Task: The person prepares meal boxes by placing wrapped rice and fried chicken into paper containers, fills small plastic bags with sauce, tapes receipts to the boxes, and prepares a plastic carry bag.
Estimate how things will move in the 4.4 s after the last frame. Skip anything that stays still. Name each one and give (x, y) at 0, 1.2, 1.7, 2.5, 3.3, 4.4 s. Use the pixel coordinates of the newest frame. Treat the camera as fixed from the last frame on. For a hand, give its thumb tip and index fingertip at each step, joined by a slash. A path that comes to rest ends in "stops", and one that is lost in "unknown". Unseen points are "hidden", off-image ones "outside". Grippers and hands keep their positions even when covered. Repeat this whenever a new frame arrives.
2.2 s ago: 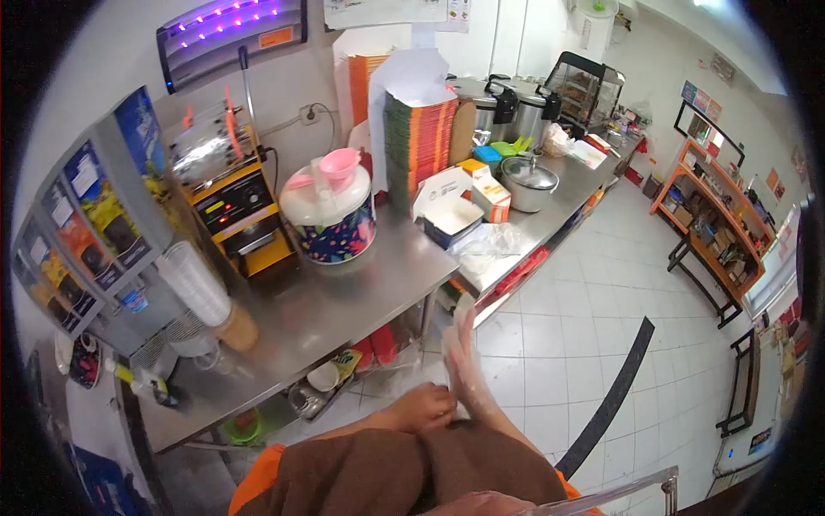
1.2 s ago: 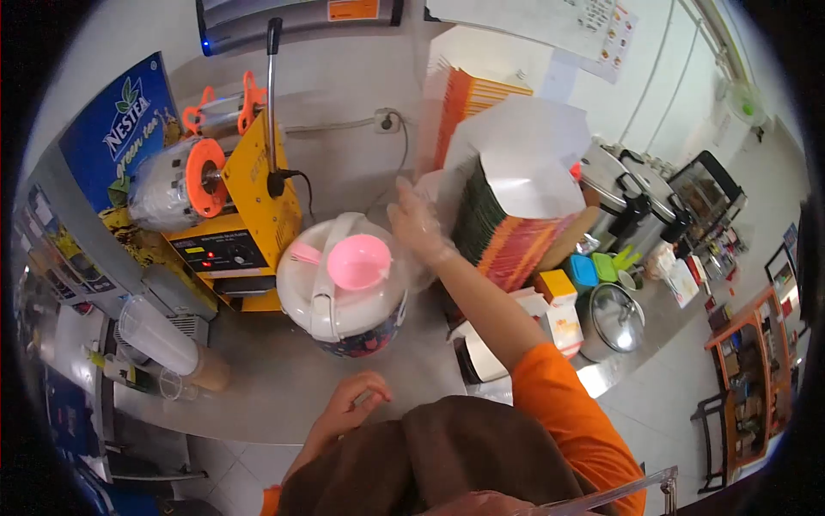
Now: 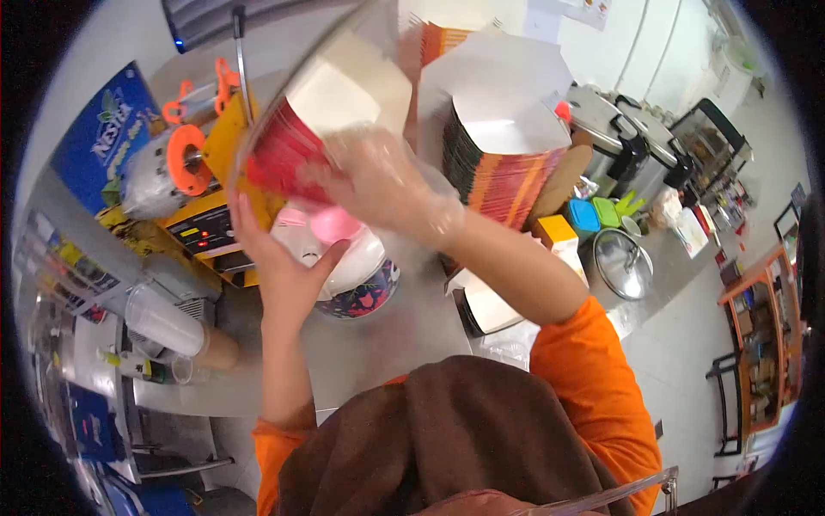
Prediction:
stack of red paper boxes: (316, 135) (446, 279) (354, 99) (409, 181) hidden hidden
red paper meal box: hidden hidden hidden hidden (665, 402) (680, 285)
red paper meal box: hidden hidden (674, 310) (652, 375) (654, 415) (725, 297)
left hand: (341, 245)/(249, 195) (432, 365)/(434, 318) (349, 139)/(316, 62) (401, 177)/(402, 169) (644, 434)/(687, 406) (691, 293)/(694, 271)
right hand: (315, 171)/(324, 162) (464, 318)/(444, 285) (731, 344)/(732, 315) (683, 383)/(688, 369) (660, 421)/(666, 409) (738, 283)/(733, 283)

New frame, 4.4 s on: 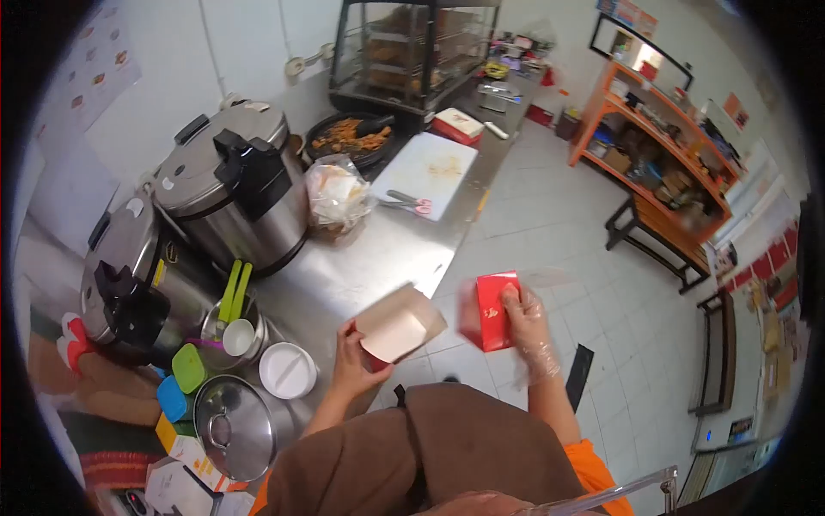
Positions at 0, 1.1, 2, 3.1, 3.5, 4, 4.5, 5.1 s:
red paper meal box: (394, 328) (346, 291) stops
red paper meal box: (491, 311) (397, 223) (390, 221) stops
large rice cooker lid: (222, 157) (217, 157) (207, 136) (205, 69) (206, 68) (210, 78) (221, 157) (221, 157)
wrapped rice ball: hidden hidden hidden (223, 191) (232, 194) (222, 157) (346, 217) (328, 273)
wrapped rice ball: hidden hidden hidden (251, 183) (252, 183) (242, 132) (374, 192) (388, 224)
left hand: (390, 366)/(365, 336) (245, 150)/(219, 141) (238, 89)/(180, 67) (193, 41)/(171, 42) (194, 41)/(164, 39) (198, 42)/(153, 39) (311, 195)/(286, 172) (335, 278)/(315, 280)
right hand: (497, 289)/(486, 292) (376, 242)/(378, 239) (289, 126)/(282, 126) (227, 190)/(228, 204) (242, 196)/(236, 211) (254, 127)/(234, 152) (400, 195)/(366, 210) (380, 222)/(384, 221)

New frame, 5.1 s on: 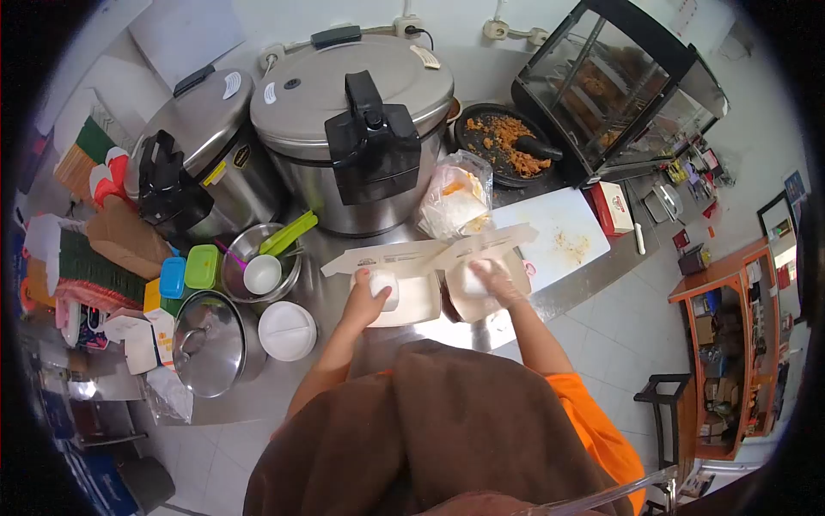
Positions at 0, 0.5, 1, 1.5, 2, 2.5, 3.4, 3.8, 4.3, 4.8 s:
red paper meal box: (397, 292) (391, 295) (437, 305) (593, 294) (650, 251) (646, 219) (652, 197) stops
red paper meal box: (487, 277) (476, 279) (559, 333) (652, 352) (689, 305) (682, 262) (662, 231) (663, 224) stops
wrapped rice ball: (383, 289) (383, 303) (415, 315) (581, 292) (641, 250) (639, 222) (644, 199) stops
wrapped rice ball: (477, 277) (467, 294) (547, 334) (648, 340) (684, 293) (677, 258) (659, 233) stops
left hand: (388, 291)/(370, 275) (357, 294)/(333, 284) (403, 304)/(400, 299) (585, 279)/(579, 278) (643, 238)/(638, 237) (640, 215)/(635, 216) (645, 199)/(639, 202) (647, 214)/(642, 214) (656, 215)/(652, 214) (661, 233)/(657, 231)
right hand: (472, 268)/(478, 263) (517, 279)/(520, 278) (602, 332)/(593, 332) (670, 376)/(662, 374) (702, 330)/(695, 327) (697, 272)/(692, 275) (674, 229)/(668, 229) (692, 225)/(687, 224) (696, 142)/(696, 140) (697, 144)/(697, 140)

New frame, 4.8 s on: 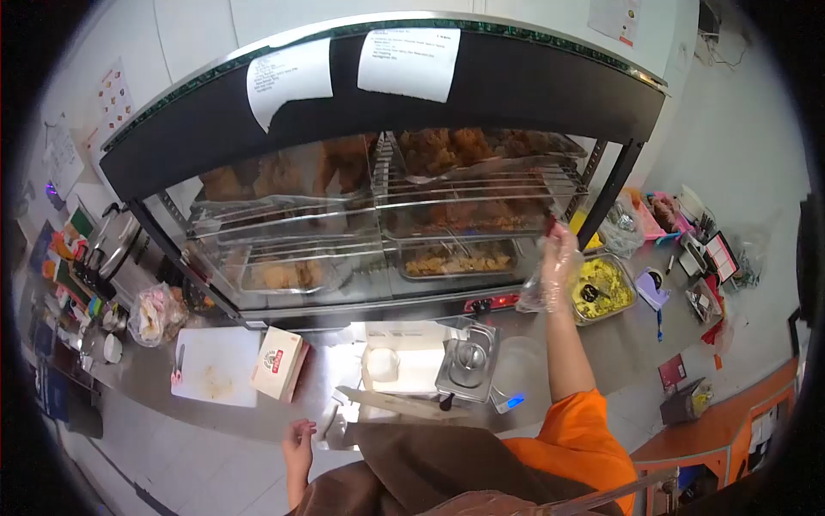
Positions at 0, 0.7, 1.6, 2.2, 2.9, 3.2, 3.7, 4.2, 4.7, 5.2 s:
sliding glass door with red handle: (464, 217) (386, 226) stops
fried chicken piece: hidden (512, 209) (407, 439) (532, 234) hidden hidden hidden hidden hidden hidden
fried chicken piece: hidden hidden hidden hidden hidden hidden hidden (508, 241) (414, 379) (402, 376)
left hand: (307, 425)/(306, 420) (294, 429)/(293, 424) (369, 464)/(378, 460) (365, 460)/(371, 452) unknown
right hand: (552, 241)/(555, 230) (516, 200)/(519, 190) (412, 449)/(415, 429) (546, 227)/(542, 233) (458, 221)/(474, 209) (453, 224)/(473, 208) (468, 217)/(478, 206) (519, 258)/(521, 249) (415, 381)/(410, 376) (503, 220)/(507, 211)

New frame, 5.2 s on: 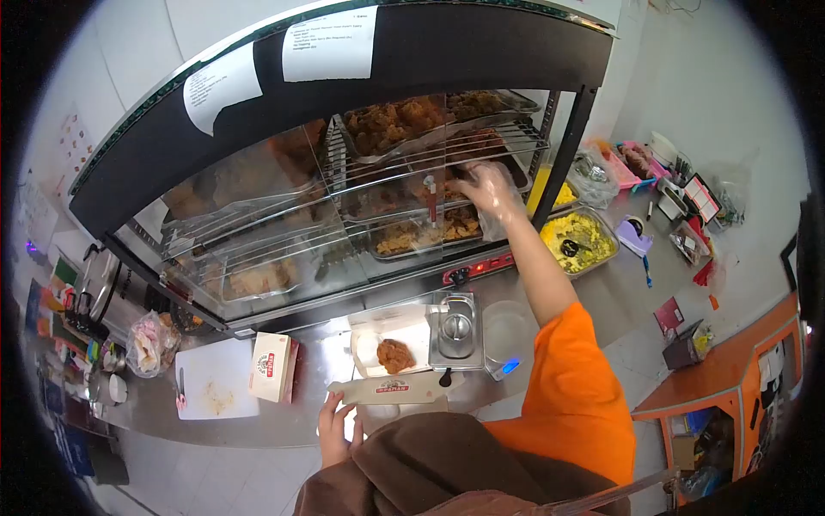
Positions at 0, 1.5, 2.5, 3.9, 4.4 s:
red paper meal box: (400, 400) (400, 400) (386, 406) (343, 414) (344, 446)
fried chicken piece: hidden (495, 204) (407, 413) (391, 416) (391, 416)
left hand: (358, 423)/(352, 408) (353, 419)/(352, 409) (351, 380)/(352, 373) (335, 413)/(301, 394) (283, 372)/(255, 372)
right hand: (462, 186)/(467, 177) (508, 205)/(495, 192) (399, 414)/(401, 408) (304, 350)/(301, 325) (306, 407)/(275, 376)

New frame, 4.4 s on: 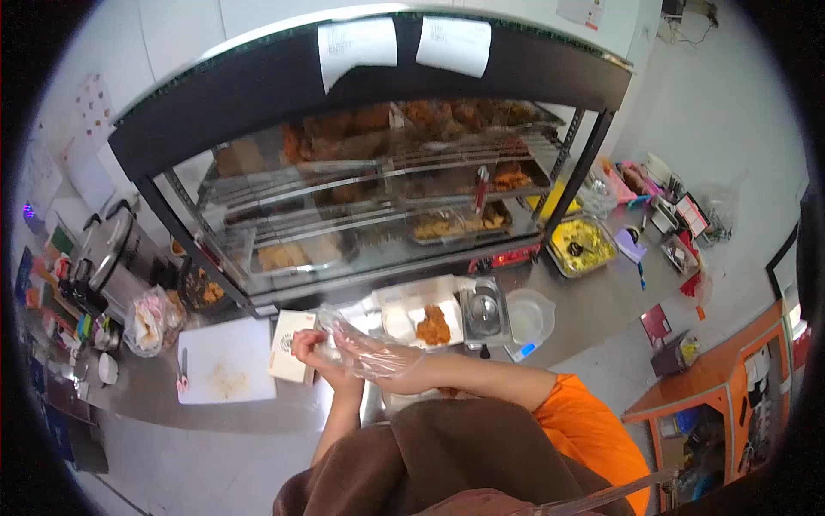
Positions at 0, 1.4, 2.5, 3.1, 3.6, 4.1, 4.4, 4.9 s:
red paper meal box: (421, 317) (421, 317) (421, 317) (413, 327) (422, 349) (602, 314) (601, 291) (628, 264)
red paper meal box: (419, 399) (419, 399) (425, 379) (516, 422) (633, 411) (630, 309) (628, 284) (651, 261)
wrapped rice ball: (400, 324) (400, 324) (400, 324) (388, 333) (386, 370) (588, 313) (592, 296) (650, 245)
wrapped rice ball: (402, 381) (402, 381) (405, 379) (548, 398) (635, 395) (631, 298) (635, 279) (648, 264)
sliding glass door with red handle: (393, 187) (461, 175) (470, 173) (470, 173) (470, 173) hidden hidden hidden
fried chicken piece: (433, 326) (433, 326) (433, 326) (433, 328) (454, 353) (621, 313) (614, 286) (632, 269)
fried chicken piece: (447, 392) (447, 392) (441, 379) (566, 409) (636, 417) (637, 312) (633, 282) (653, 257)
white paper receipt: (454, 45) (454, 45) (481, 373) (565, 430) (655, 436) (659, 316) (653, 271) (650, 233)
left hand: (342, 333)/(313, 333) (312, 412)/(294, 404) (365, 328)/(372, 337) (370, 336)/(368, 338) (364, 371)/(360, 372) (574, 301)/(566, 303) (581, 293)/(574, 295) (657, 241)/(644, 224)
right hand: (367, 368)/(342, 334) (537, 159)/(534, 151) (464, 381)/(467, 388) (560, 439)/(553, 439) (651, 432)/(643, 432) (655, 314)/(649, 321) (651, 272)/(647, 276) (659, 226)/(655, 212)

